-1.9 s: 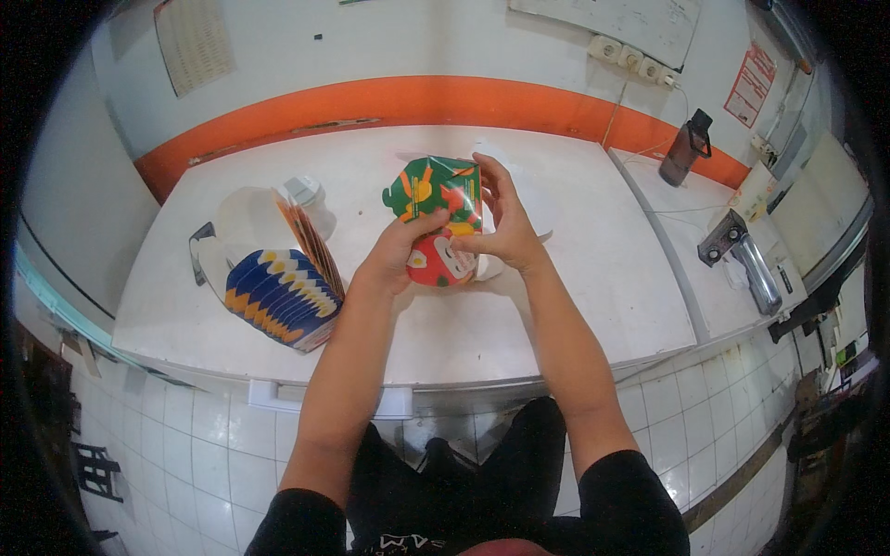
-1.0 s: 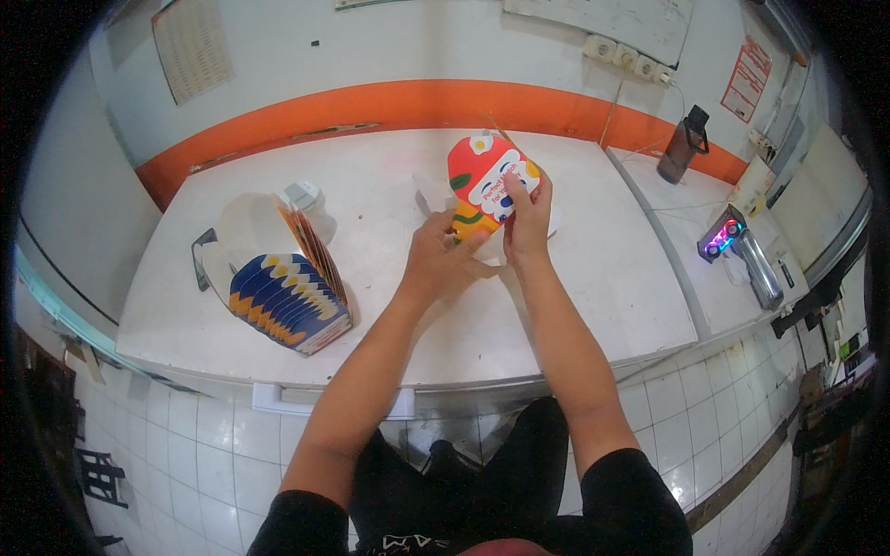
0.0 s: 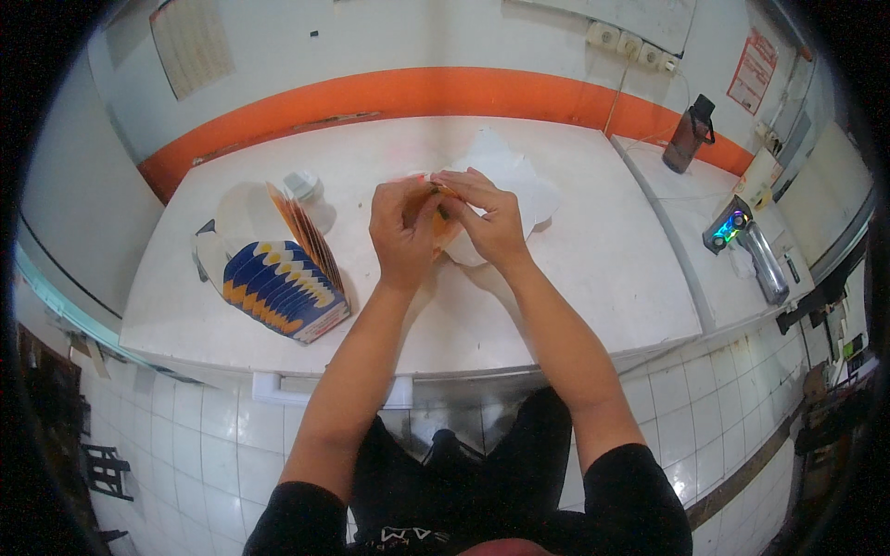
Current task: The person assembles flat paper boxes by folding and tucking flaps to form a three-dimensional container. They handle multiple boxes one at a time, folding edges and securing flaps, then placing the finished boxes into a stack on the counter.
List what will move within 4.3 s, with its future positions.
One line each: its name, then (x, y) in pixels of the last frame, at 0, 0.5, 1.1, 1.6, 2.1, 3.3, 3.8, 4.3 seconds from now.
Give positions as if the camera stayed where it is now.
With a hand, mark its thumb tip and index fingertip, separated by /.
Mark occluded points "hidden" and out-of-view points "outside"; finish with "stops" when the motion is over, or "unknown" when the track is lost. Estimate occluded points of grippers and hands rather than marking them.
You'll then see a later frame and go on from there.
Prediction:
colorful printed paper box: (439, 211) (451, 214) (443, 226) (467, 203) (500, 178) (488, 196) (486, 183) (451, 190)
left hand: (435, 199)/(423, 188) (448, 204)/(451, 194) (436, 209)/(448, 196) (474, 211)/(479, 188) (507, 226)/(497, 205) (494, 197)/(473, 170) (500, 225)/(488, 201) (440, 186)/(452, 180)
right hand: (449, 202)/(440, 180) (485, 178)/(478, 160) (492, 202)/(473, 200) (504, 180)/(488, 174) (539, 157)/(531, 152) (514, 173)/(506, 160) (535, 164)/(524, 157) (485, 195)/(486, 189)

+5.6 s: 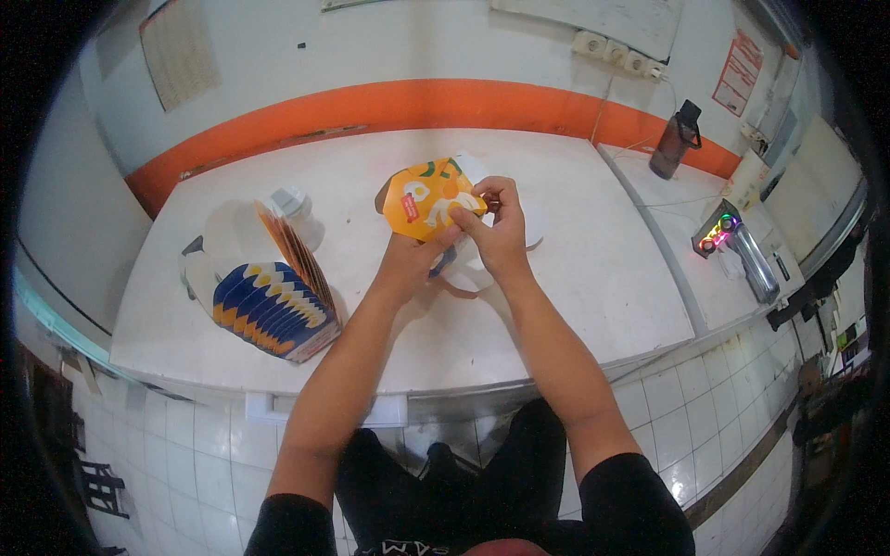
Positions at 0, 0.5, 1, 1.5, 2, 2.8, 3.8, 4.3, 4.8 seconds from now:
colorful printed paper box: (431, 203) (438, 228) (452, 212) (441, 207) (454, 203) (474, 202) (468, 210) (459, 128) (206, 175)
left hand: (456, 229)/(448, 206) (442, 233)/(439, 207) (427, 205)/(398, 183) (467, 244)/(392, 174) (449, 245)/(386, 179) (403, 244)/(393, 208) (395, 244)/(384, 208) (434, 245)/(422, 213) (437, 242)/(434, 213)
right hand: (451, 212)/(474, 190) (453, 232)/(459, 174) (466, 225)/(487, 163) (471, 247)/(468, 183) (475, 225)/(496, 165) (489, 206)/(510, 163) (486, 215)/(484, 179) (505, 182)/(478, 130) (258, 203)/(247, 80)

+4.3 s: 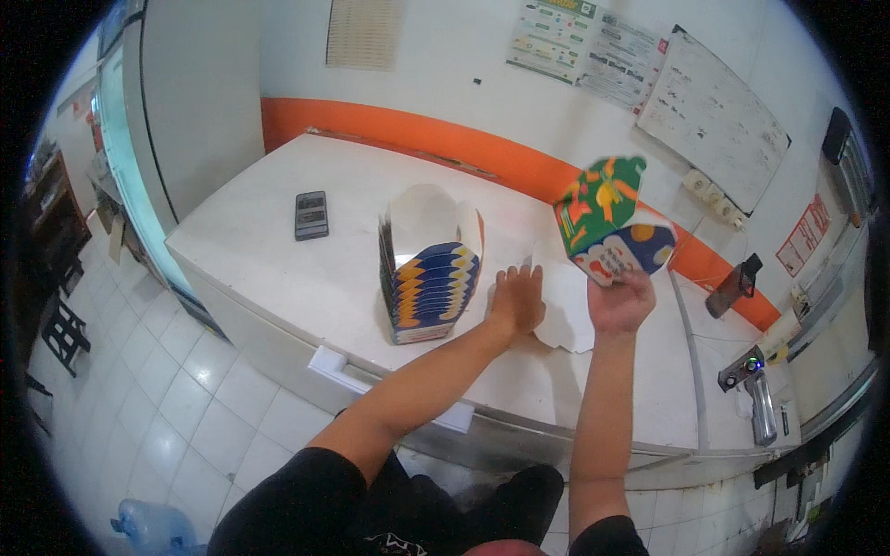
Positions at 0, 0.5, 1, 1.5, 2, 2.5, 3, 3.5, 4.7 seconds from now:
colorful printed paper box: (610, 225) (470, 161) (433, 187) (437, 193) (446, 222) (436, 227) (449, 229) stops
colorful printed paper box: (563, 306) (563, 306) (563, 306) (563, 306) (563, 306) (563, 306) (563, 306) (576, 307) (591, 286)
stack of nested paper boxes: (431, 278) (431, 278) (431, 278) (439, 270) (451, 273) (445, 280) (435, 280) stops
left hand: (533, 301)/(534, 272) (537, 300)/(543, 275) (427, 306)/(358, 269) (445, 284)/(386, 194) (461, 303)/(391, 204) (457, 293)/(393, 202) (560, 367)/(575, 332) (537, 292)/(524, 259) (540, 279)/(526, 285)
right hand: (625, 276)/(618, 231) (497, 207)/(505, 109) (463, 229)/(462, 136) (471, 199)/(477, 133) (439, 257)/(434, 234) (421, 224)/(423, 220) (606, 296)/(615, 297) (606, 306)/(606, 312) (621, 295)/(616, 302)

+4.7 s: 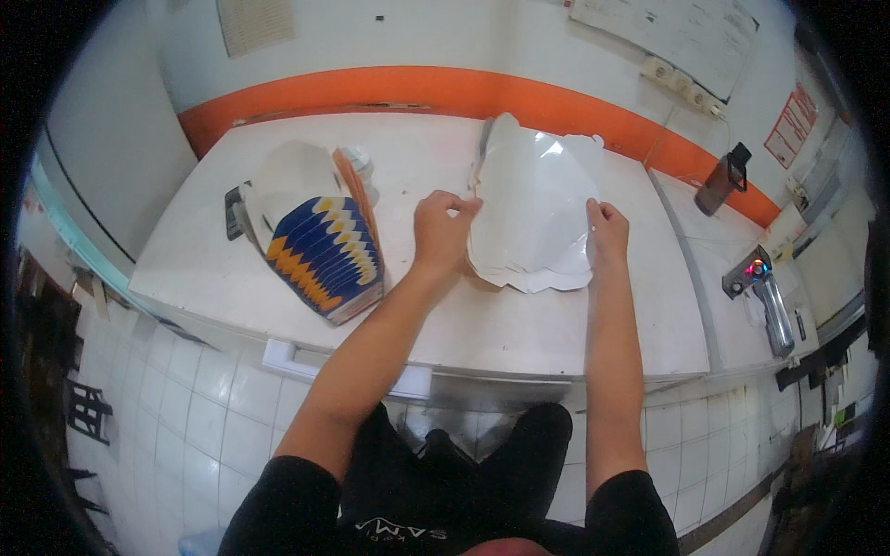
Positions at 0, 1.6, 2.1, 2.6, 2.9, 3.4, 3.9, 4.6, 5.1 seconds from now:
colorful printed paper box: (535, 202) (550, 255) (447, 428) (425, 477) (437, 475) (432, 457) (477, 435) (482, 432) (456, 435)
left hand: (478, 205)/(466, 216) (513, 232)/(504, 198) (435, 420)/(394, 375) (424, 443)/(433, 416) (437, 455)/(441, 420) (436, 461)/(442, 421) (452, 470)/(453, 459) (466, 468)/(442, 444) (451, 438)/(462, 436)
right hand: (587, 203)/(584, 211) (556, 195)/(546, 195) (493, 384)/(503, 373) (463, 421)/(457, 416) (486, 430)/(475, 430) (468, 433)/(458, 418) (511, 430)/(517, 417) (513, 440)/(509, 447) (484, 452)/(495, 458)

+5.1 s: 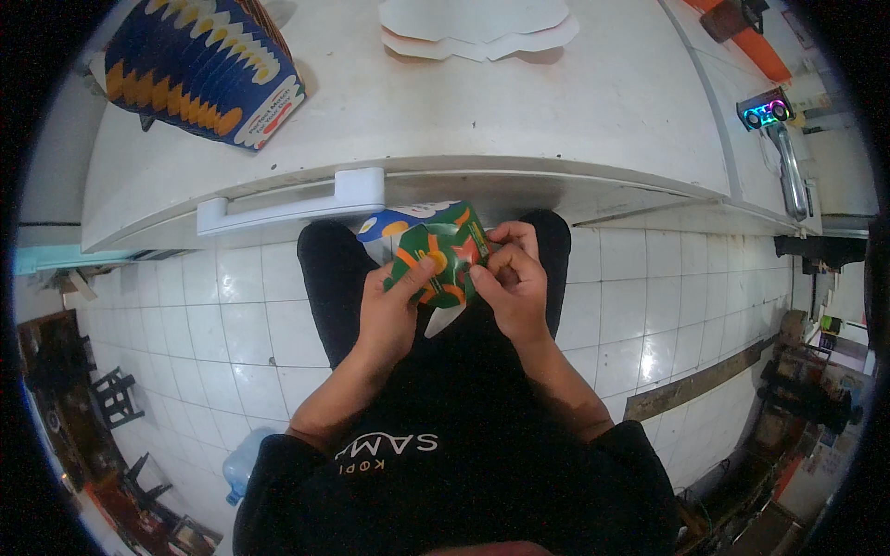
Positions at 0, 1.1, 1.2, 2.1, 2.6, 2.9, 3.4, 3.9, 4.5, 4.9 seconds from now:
colorful printed paper box: (434, 254) (491, 259) (495, 258) (448, 289) (437, 311) (437, 302) (437, 291) (447, 256) (437, 262) (422, 266)
left hand: (425, 259)/(440, 255) (468, 345)/(465, 305) (467, 329)/(466, 306) (437, 282)/(442, 275) (432, 281)/(438, 276) (438, 281)/(442, 273) (440, 298)/(445, 271) (431, 296)/(433, 292) (442, 296)/(397, 263) (423, 274)/(425, 264)
right hand: (470, 273)/(486, 280) (532, 245)/(537, 232) (540, 241)/(544, 237) (485, 259)/(483, 249) (477, 293)/(462, 290) (477, 281)/(459, 265) (468, 270)/(455, 259) (468, 266)/(473, 239) (485, 250)/(472, 256) (446, 277)/(459, 281)

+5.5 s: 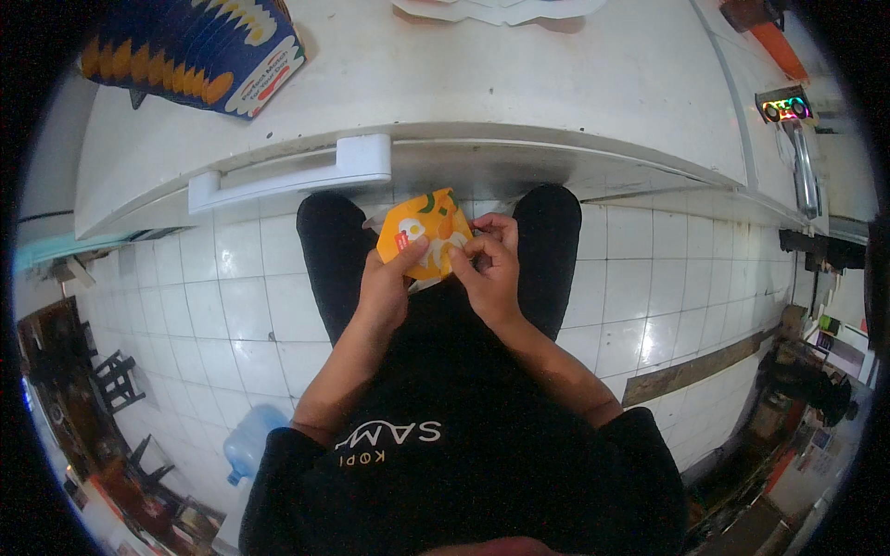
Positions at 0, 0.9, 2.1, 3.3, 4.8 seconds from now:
colorful printed paper box: (424, 239) (436, 253) hidden hidden hidden
stack of nested paper boxes: (192, 53) (192, 53) (192, 53) (207, 18) outside
left hand: (424, 239)/(424, 230) (446, 270)/(448, 255) unknown
right hand: (453, 252)/(465, 253) (454, 266)/(462, 208) unknown

